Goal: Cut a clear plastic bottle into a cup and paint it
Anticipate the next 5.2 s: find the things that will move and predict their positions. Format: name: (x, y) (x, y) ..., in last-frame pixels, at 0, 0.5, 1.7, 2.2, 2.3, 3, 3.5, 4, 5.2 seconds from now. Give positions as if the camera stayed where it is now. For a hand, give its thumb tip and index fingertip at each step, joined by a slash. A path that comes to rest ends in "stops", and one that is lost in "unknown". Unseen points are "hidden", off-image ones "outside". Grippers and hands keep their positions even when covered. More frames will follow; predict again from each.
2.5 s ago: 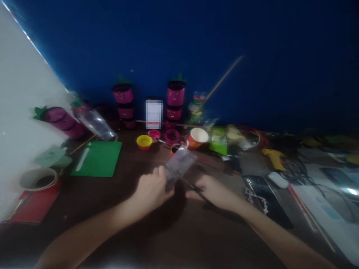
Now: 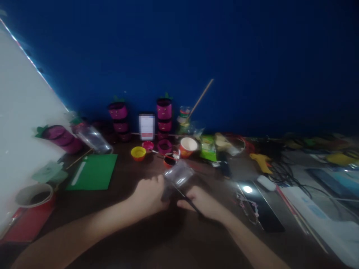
clear plastic bottle bottom (cup): (180, 175) (181, 180) (190, 169) (190, 169) (190, 169) (190, 169) (193, 176) (159, 172) (163, 176)
black-handled scissors: (187, 200) (188, 205) (202, 199) (194, 192) (194, 191) (222, 168) (229, 173) (196, 180) (183, 187)
clear plastic bottle top section: (167, 191) (169, 196) (105, 178) (50, 152) (54, 153) stops
left hand: (165, 197)/(160, 185) (166, 206)/(162, 191) (101, 187)/(110, 166) (69, 149)/(48, 145) (75, 151)/(52, 145) (126, 169)/(119, 150) (191, 181)/(203, 172) (162, 174)/(158, 165) (161, 184)/(159, 165)
right hand: (176, 203)/(195, 206) (178, 209)/(198, 219) (190, 194)/(201, 211) (183, 185)/(192, 202) (183, 184)/(193, 200) (215, 162)/(215, 176) (231, 163)/(229, 175) (184, 175)/(190, 185) (173, 187)/(179, 195)

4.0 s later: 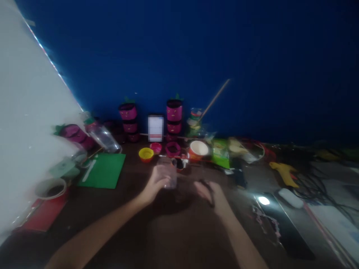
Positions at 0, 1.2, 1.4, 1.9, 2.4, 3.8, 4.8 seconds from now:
clear plastic bottle bottom (cup): (167, 176) (170, 181) (171, 181) (170, 181) (169, 181) (168, 186) (171, 184)
black-handled scissors: (206, 188) (192, 194) (191, 195) (191, 195) hidden (195, 197) (194, 194)
left hand: (170, 178)/(166, 168) (168, 188)/(166, 169) (168, 188)/(167, 169) (168, 188)/(166, 169) (168, 189)/(166, 169) (158, 176)/(172, 183) (161, 172)/(173, 187)
right hand: (193, 181)/(200, 192) (181, 193)/(186, 202) stops

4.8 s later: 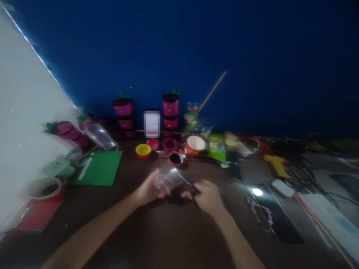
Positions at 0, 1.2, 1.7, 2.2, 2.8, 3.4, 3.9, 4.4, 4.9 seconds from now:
left hand: (158, 168)/(171, 181) (162, 175)/(172, 183) (161, 173)/(171, 182) (161, 171)/(170, 181) (160, 170)/(169, 181) (162, 173)/(172, 184) stops
right hand: (182, 190)/(194, 196) (179, 197)/(194, 200) (180, 191)/(193, 196) (186, 184)/(195, 191) (181, 194)/(194, 197) stops

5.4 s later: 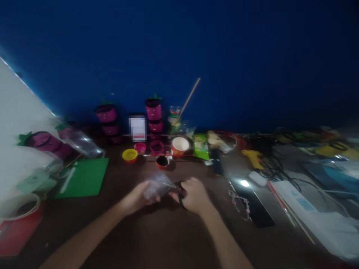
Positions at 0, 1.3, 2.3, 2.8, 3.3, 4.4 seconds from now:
clear plastic bottle bottom (cup): (158, 186) (154, 182) (156, 184) (152, 178) (154, 182) (157, 184)
left hand: (149, 180)/(160, 187) (151, 184)/(151, 177) (155, 187)/(154, 178) (151, 182)/(149, 173) (153, 187)/(150, 174) (155, 191)/(155, 179)

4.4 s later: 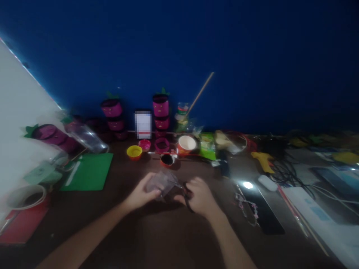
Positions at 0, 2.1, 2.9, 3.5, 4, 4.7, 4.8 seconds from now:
clear plastic bottle bottom (cup): (162, 184) (163, 186) (155, 175) (155, 180) stops
black-handled scissors: (185, 191) (185, 192) (187, 184) (177, 197) (175, 197) stops
left hand: (160, 191)/(160, 178) (158, 190)/(161, 181) (155, 180)/(152, 169) (155, 183)/(148, 170) (152, 186)/(154, 179) stops
right hand: (175, 195)/(189, 197) (174, 201)/(188, 197) (178, 189)/(189, 192) (168, 200)/(169, 200) (165, 193)/(171, 206) stops

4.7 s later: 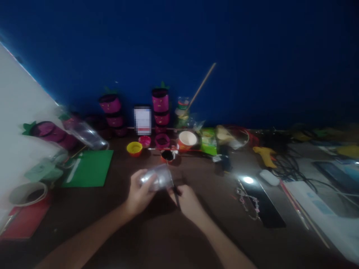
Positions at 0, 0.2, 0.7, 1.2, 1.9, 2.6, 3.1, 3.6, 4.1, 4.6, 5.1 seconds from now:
clear plastic bottle bottom (cup): (157, 178) (156, 177) (159, 178) (160, 180) (156, 176) (159, 175) (164, 181) (156, 171) (156, 176) stops
black-handled scissors: (175, 191) (175, 190) (178, 189) (180, 189) (189, 181) (197, 183) (197, 183) (187, 184) (175, 192) stops
left hand: (153, 184)/(154, 176) (153, 182)/(153, 174) (155, 183)/(153, 174) (156, 184)/(154, 174) (159, 184)/(148, 163) (160, 183)/(151, 168) (165, 190)/(158, 173) (159, 182)/(147, 163) (154, 180)/(147, 170) (152, 184)/(154, 178) (152, 182)/(153, 175)

